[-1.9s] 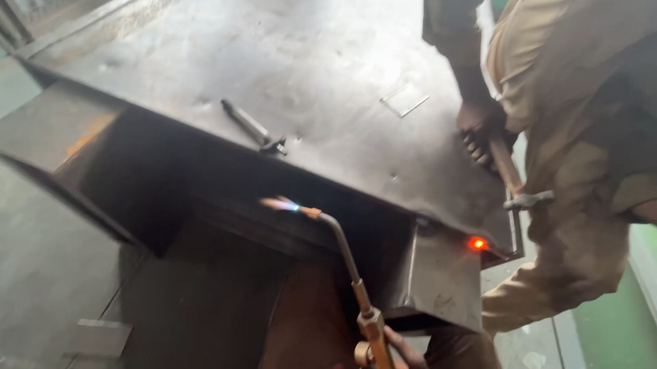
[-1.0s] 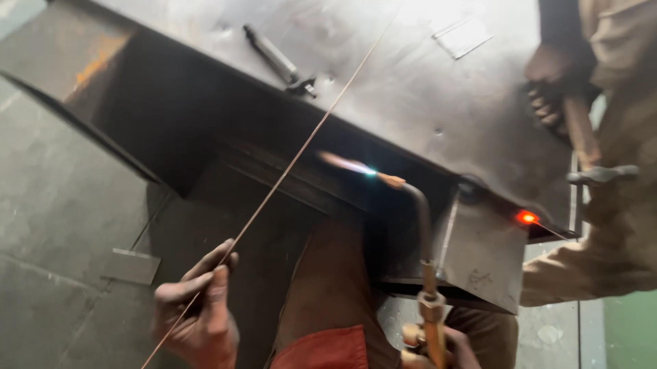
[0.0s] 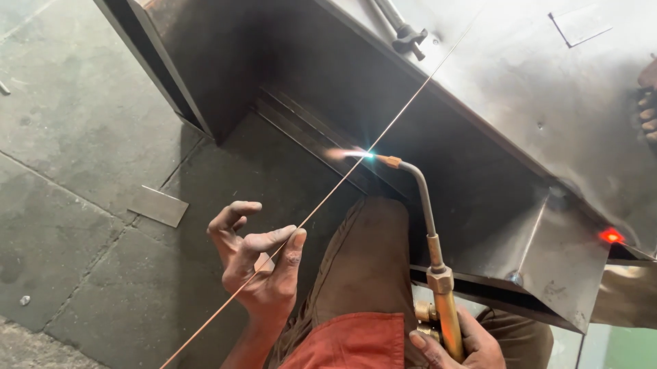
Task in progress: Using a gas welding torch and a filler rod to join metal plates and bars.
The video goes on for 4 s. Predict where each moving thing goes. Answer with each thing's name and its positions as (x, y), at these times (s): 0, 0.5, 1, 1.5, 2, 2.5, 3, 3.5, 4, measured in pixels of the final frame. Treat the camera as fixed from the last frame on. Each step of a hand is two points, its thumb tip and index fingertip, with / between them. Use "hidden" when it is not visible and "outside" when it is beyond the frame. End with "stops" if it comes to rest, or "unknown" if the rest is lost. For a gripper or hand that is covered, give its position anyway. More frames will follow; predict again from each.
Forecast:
brass gas welding torch: (435, 254) (434, 252) (435, 251) (456, 264) outside outside outside outside outside
thin copper-coloured filler rod: (269, 258) (270, 256) (268, 255) (226, 238) (315, 178) (299, 219) (406, 207) (541, 248) (584, 263)
left hand: (305, 235)/(291, 232) (309, 233)/(295, 230) (311, 231)/(299, 228) (262, 214)/(259, 216) (344, 155)/(348, 159) (315, 218)/(301, 206) (424, 216)/(393, 185) (564, 261)/(544, 224) (610, 265)/(600, 248)
right hand: (415, 330)/(429, 303) (416, 331)/(433, 289) (415, 330)/(430, 293) (444, 340)/(456, 298) outside outside outside outside outside

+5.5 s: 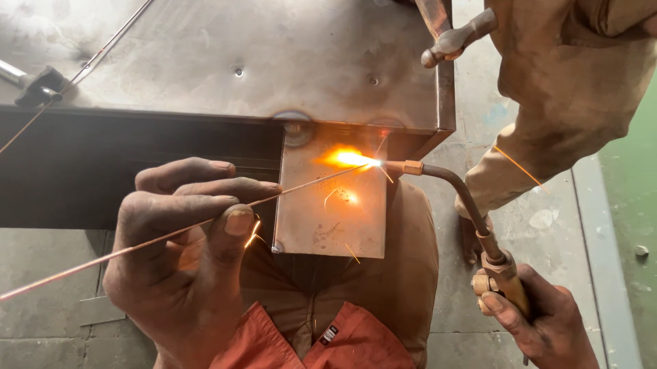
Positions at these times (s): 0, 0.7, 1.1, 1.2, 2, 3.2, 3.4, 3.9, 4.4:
brass gas welding torch: (491, 247) (497, 231) (467, 216) (465, 217) (455, 221) stops
thin copper-coloured filler rod: (185, 230) (187, 230) (195, 238) (196, 240) (203, 197) (207, 186) stops
left hand: (246, 209)/(227, 208) (244, 207)/(224, 194) (274, 203)/(257, 210) (278, 200)/(259, 206) (231, 189)/(225, 185) (222, 186)/(218, 184) (222, 185)/(219, 184) (222, 185)/(219, 184) (225, 193)/(221, 190)
right hand: (491, 300)/(485, 278) (498, 282)/(505, 264) (469, 264)/(480, 252) (466, 265)/(476, 256) (458, 271)/(466, 259) (454, 267)/(460, 257) stops

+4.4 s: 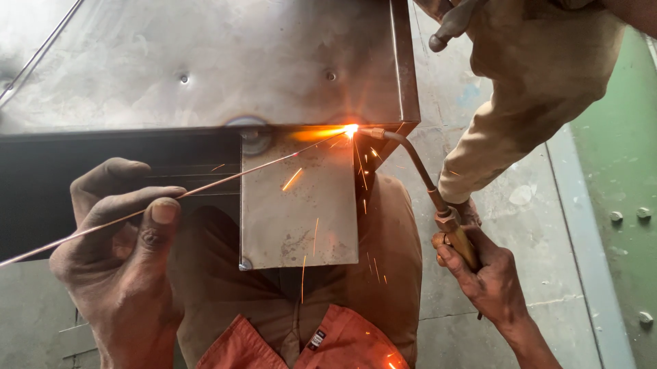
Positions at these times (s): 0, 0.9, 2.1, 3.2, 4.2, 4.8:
thin copper-coloured filler rod: (156, 205) (153, 206) (149, 213) stops
left hand: (176, 206)/(174, 203) (162, 207)/(160, 198) (177, 210)/(170, 201) (181, 212)/(175, 200) (181, 212)/(175, 203) (184, 210)/(183, 204)

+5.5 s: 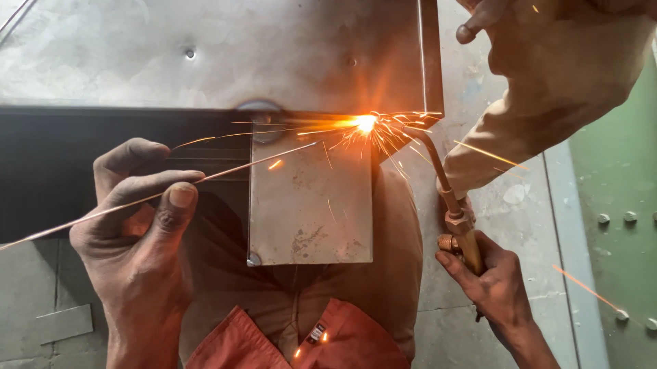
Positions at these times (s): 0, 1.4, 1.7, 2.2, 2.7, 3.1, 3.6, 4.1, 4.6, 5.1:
left hand: (193, 190)/(188, 178) (194, 189)/(193, 184) (193, 193)/(189, 181) (197, 192)/(189, 180) (195, 192)/(189, 180) (198, 191)/(193, 185) (205, 192)/(201, 183) (204, 194)/(196, 180) (206, 189)/(203, 178) (213, 191)/(209, 183)
right hand: (441, 256)/(447, 248) (445, 257)/(450, 238) (442, 256)/(449, 248) (450, 256)/(457, 223) (447, 258)/(454, 241) (447, 261)/(455, 234) (448, 259)/(455, 252) (450, 261)/(455, 252) (450, 261)/(462, 257) (451, 257)/(464, 251)

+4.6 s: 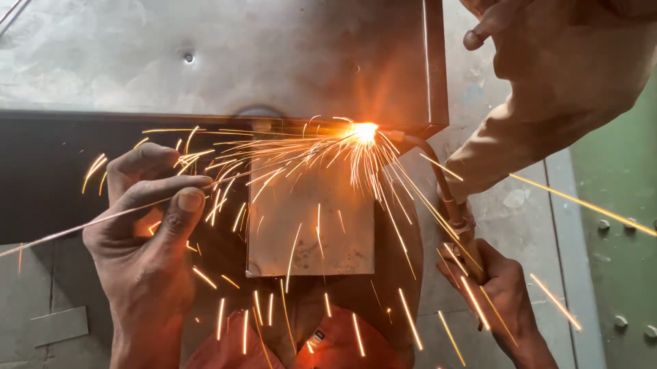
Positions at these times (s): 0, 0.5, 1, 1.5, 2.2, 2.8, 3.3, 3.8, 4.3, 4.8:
left hand: (202, 194)/(199, 183) (210, 196)/(206, 188) (207, 198)/(202, 189) (211, 199)/(205, 188) (213, 196)/(206, 182) (219, 195)/(214, 184) (222, 196)/(216, 185) (219, 193)/(215, 185) (224, 194)/(219, 180) (225, 195)/(217, 179)
right hand: (444, 267)/(455, 264) (445, 263)/(458, 258) (445, 264)/(454, 258) (442, 266)/(450, 248) (450, 267)/(454, 254) (445, 268)/(456, 250) (447, 267)/(454, 256) (447, 270)/(456, 255) (448, 273)/(454, 249) (447, 271)/(457, 268)

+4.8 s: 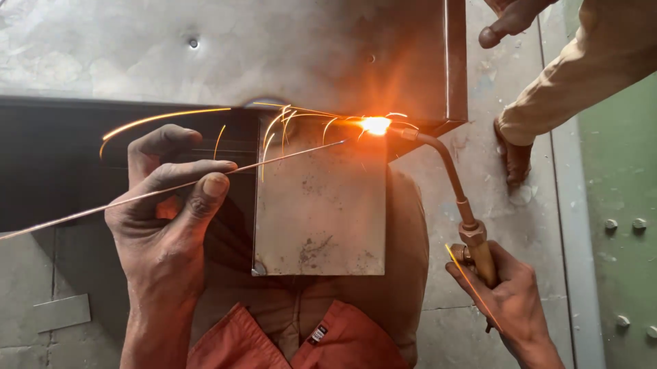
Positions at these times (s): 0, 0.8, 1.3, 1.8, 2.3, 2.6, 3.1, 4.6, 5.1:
thin copper-coloured filler rod: (172, 188) (166, 190) (158, 192) (164, 190) (169, 194) (170, 194) (174, 196) (165, 198) (157, 200)
left hand: (227, 184)/(219, 167) (225, 183)/(222, 175) (229, 184)/(222, 169) (236, 181)/(233, 173) (245, 186)/(240, 169) (243, 185)/(237, 171) (242, 189)/(238, 173) (247, 185)/(241, 176) (246, 184)/(244, 168)
right hand: (451, 265)/(460, 261) (452, 265)/(463, 246) (450, 267)/(459, 255) stops

